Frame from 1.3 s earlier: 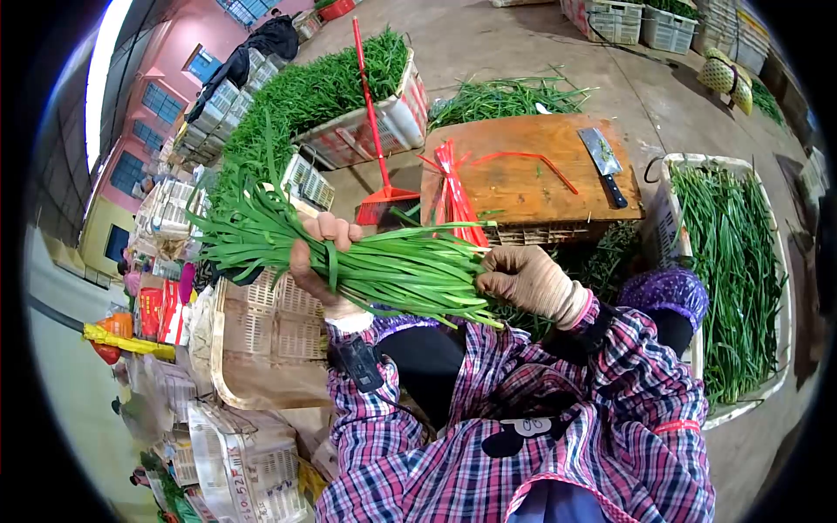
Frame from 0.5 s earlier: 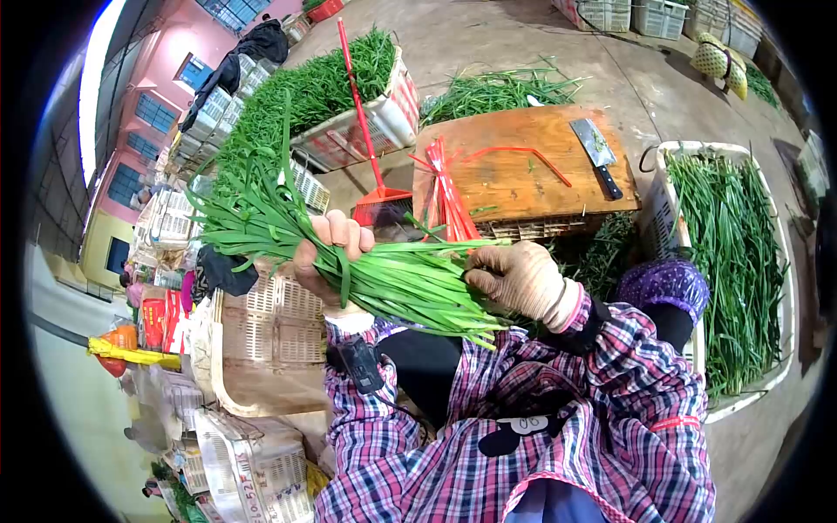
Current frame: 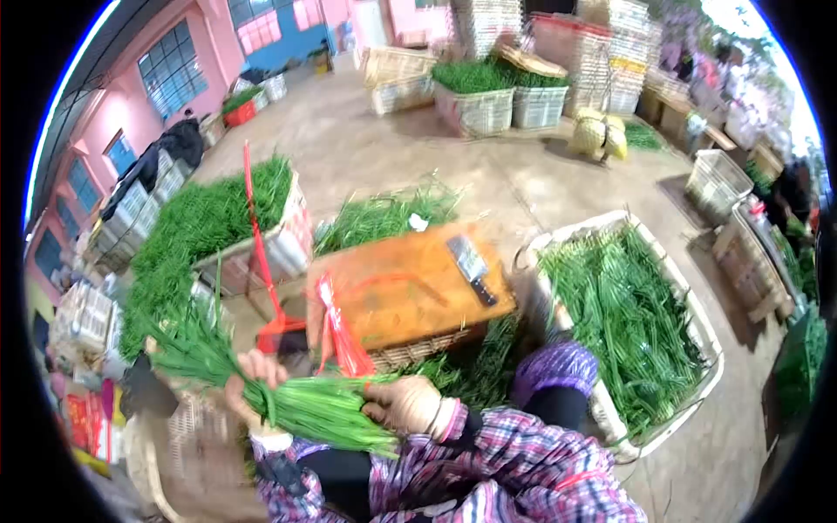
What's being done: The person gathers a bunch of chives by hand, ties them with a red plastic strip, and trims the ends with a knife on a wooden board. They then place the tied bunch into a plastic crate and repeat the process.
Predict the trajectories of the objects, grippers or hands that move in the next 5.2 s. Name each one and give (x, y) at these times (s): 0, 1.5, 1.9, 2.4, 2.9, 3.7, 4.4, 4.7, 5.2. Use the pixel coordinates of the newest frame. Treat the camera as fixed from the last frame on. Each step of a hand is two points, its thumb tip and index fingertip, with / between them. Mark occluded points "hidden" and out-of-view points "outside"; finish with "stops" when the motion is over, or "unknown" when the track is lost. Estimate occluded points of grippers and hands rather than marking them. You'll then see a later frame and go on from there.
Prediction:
bunch of green chives: (281, 392) (280, 389) (277, 395) (307, 372) (322, 359) (314, 359) (309, 359) (297, 365) (274, 356)
single chive stalk: hidden hidden hidden hidden hidden hidden hidden (390, 360) (424, 221)
left hand: (252, 372)/(259, 377) (222, 368)/(238, 359) (213, 376)/(228, 379) (274, 352)/(293, 341) (305, 351)/(324, 342) unknown
right hand: (368, 406)/(369, 391) (393, 408)/(397, 404) (432, 375)/(435, 376) (404, 329)/(407, 330) (364, 363)/(368, 361) (463, 357)/(463, 356) (348, 372)/(353, 366) (412, 361)/(421, 356) (442, 259)/(449, 261)

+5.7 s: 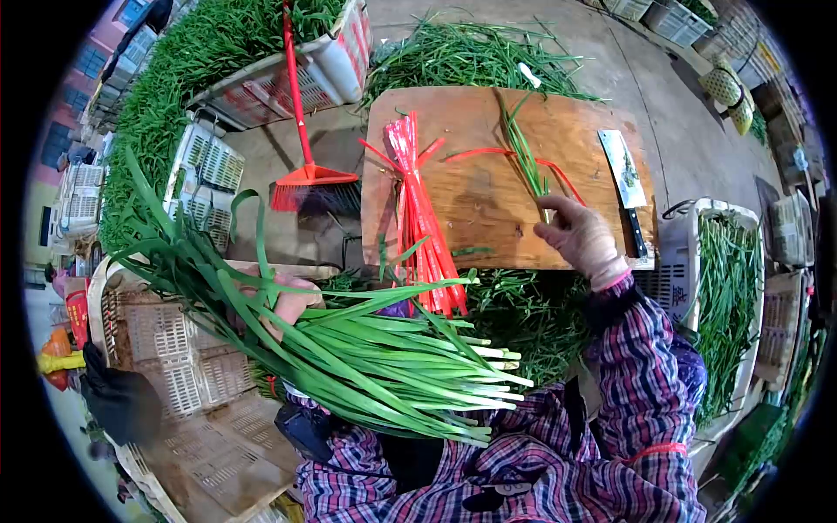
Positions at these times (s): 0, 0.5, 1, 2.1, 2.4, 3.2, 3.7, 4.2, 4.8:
bunch of green chives: (327, 343) (323, 351) (325, 360) (310, 356) (356, 387) (700, 271) (656, 288) (646, 256) (562, 157)
red plastic strip: (507, 152) (507, 152) (507, 152) (507, 152) (507, 152) (507, 152) (507, 152) (527, 163) (504, 187)
left hand: (302, 277)/(305, 276) (301, 283)/(303, 283) (299, 290)/(298, 292) (236, 303)/(240, 313) (247, 327)/(253, 350) (742, 272)/(716, 251) (563, 155)/(544, 129) (472, 155)/(461, 144) (472, 190)/(462, 189)
right hand: (536, 227)/(543, 203) (502, 265)/(492, 272) (484, 324)/(481, 273) (541, 216)/(553, 219) (560, 326)/(516, 258) (653, 364)/(631, 265) (683, 280)/(654, 232) (675, 246)/(638, 209) (573, 120)/(557, 124)

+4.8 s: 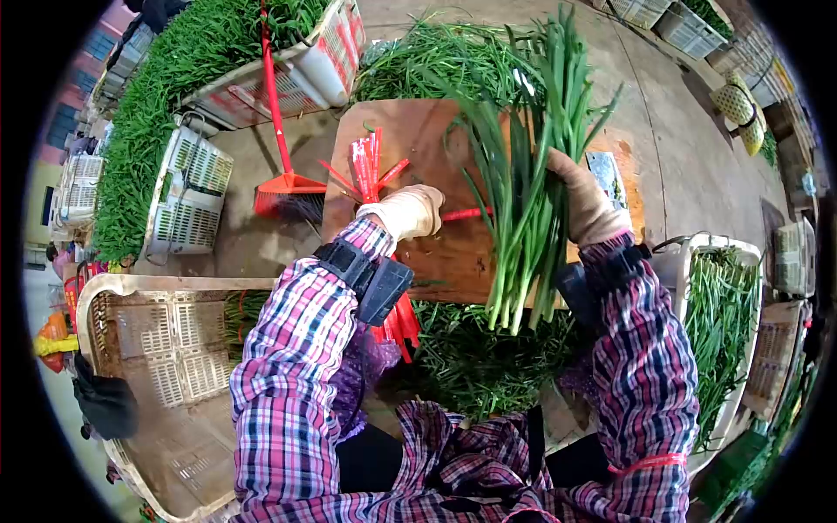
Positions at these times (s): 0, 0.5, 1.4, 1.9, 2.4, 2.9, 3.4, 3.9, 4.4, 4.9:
bunch of green chives: (530, 190) (480, 181) (491, 173) stops
red plastic strip: (471, 213) (525, 208) (532, 205) (534, 205) (540, 210) (552, 204) stops
left hand: (434, 217)/(425, 213) (439, 223)/(433, 228) (430, 220)/(425, 226) (430, 218)/(424, 226) (420, 208)/(416, 210) (468, 188)/(464, 175) (714, 375)/(711, 360) (718, 364)/(711, 356) (693, 330)/(688, 323) (699, 326)/(693, 314)
right hand: (545, 146)/(527, 150) (502, 144)/(519, 133) (468, 307)/(463, 291) (567, 209)/(574, 194) (570, 204)/(561, 201) (664, 442)/(665, 411) (674, 486)/(679, 473) (710, 362)/(728, 342) (685, 323)/(715, 300) (686, 312)/(714, 287)

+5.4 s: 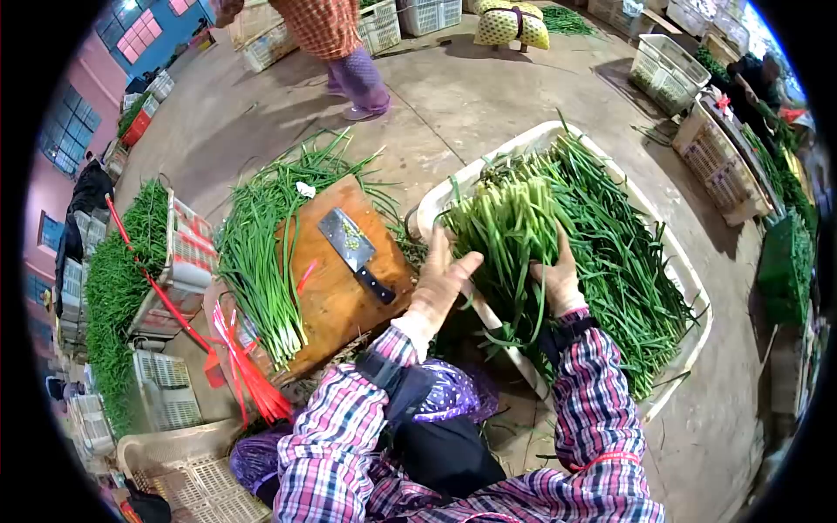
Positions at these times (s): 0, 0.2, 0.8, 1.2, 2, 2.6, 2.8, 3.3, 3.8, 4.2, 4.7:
bunch of green chives: (513, 248) (520, 249) (493, 253) (484, 263) (499, 312) (518, 311) (517, 314) (488, 279) (365, 244) (305, 281) (217, 445)
left hand: (476, 249)/(442, 223) (497, 246)/(454, 207) (505, 269)/(487, 237) (474, 247)/(477, 236) (508, 341)/(513, 257) (526, 333)/(548, 301) (528, 334)/(546, 306) (423, 275)/(463, 240) (213, 235)/(237, 212) (159, 311)/(176, 272) (129, 431)/(128, 390)
right hand: (526, 258)/(550, 215) (537, 269)/(560, 220) (500, 290)/(526, 236) (486, 312)/(505, 252) (533, 329)/(514, 292) (567, 301)/(519, 290) (562, 247)/(524, 260) (491, 265)/(480, 257) (573, 245)/(563, 236) (619, 271)/(605, 258) outside

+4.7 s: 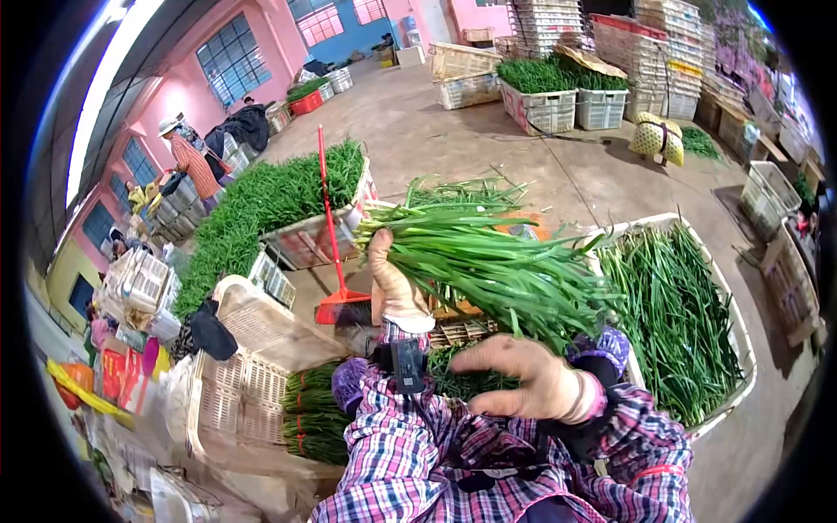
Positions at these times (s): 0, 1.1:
bunch of green chives: (481, 261) (451, 316)
left hand: (383, 225)/(400, 208) (444, 288)/(447, 262)
right hand: (480, 405)/(467, 352) (449, 338)/(460, 294)

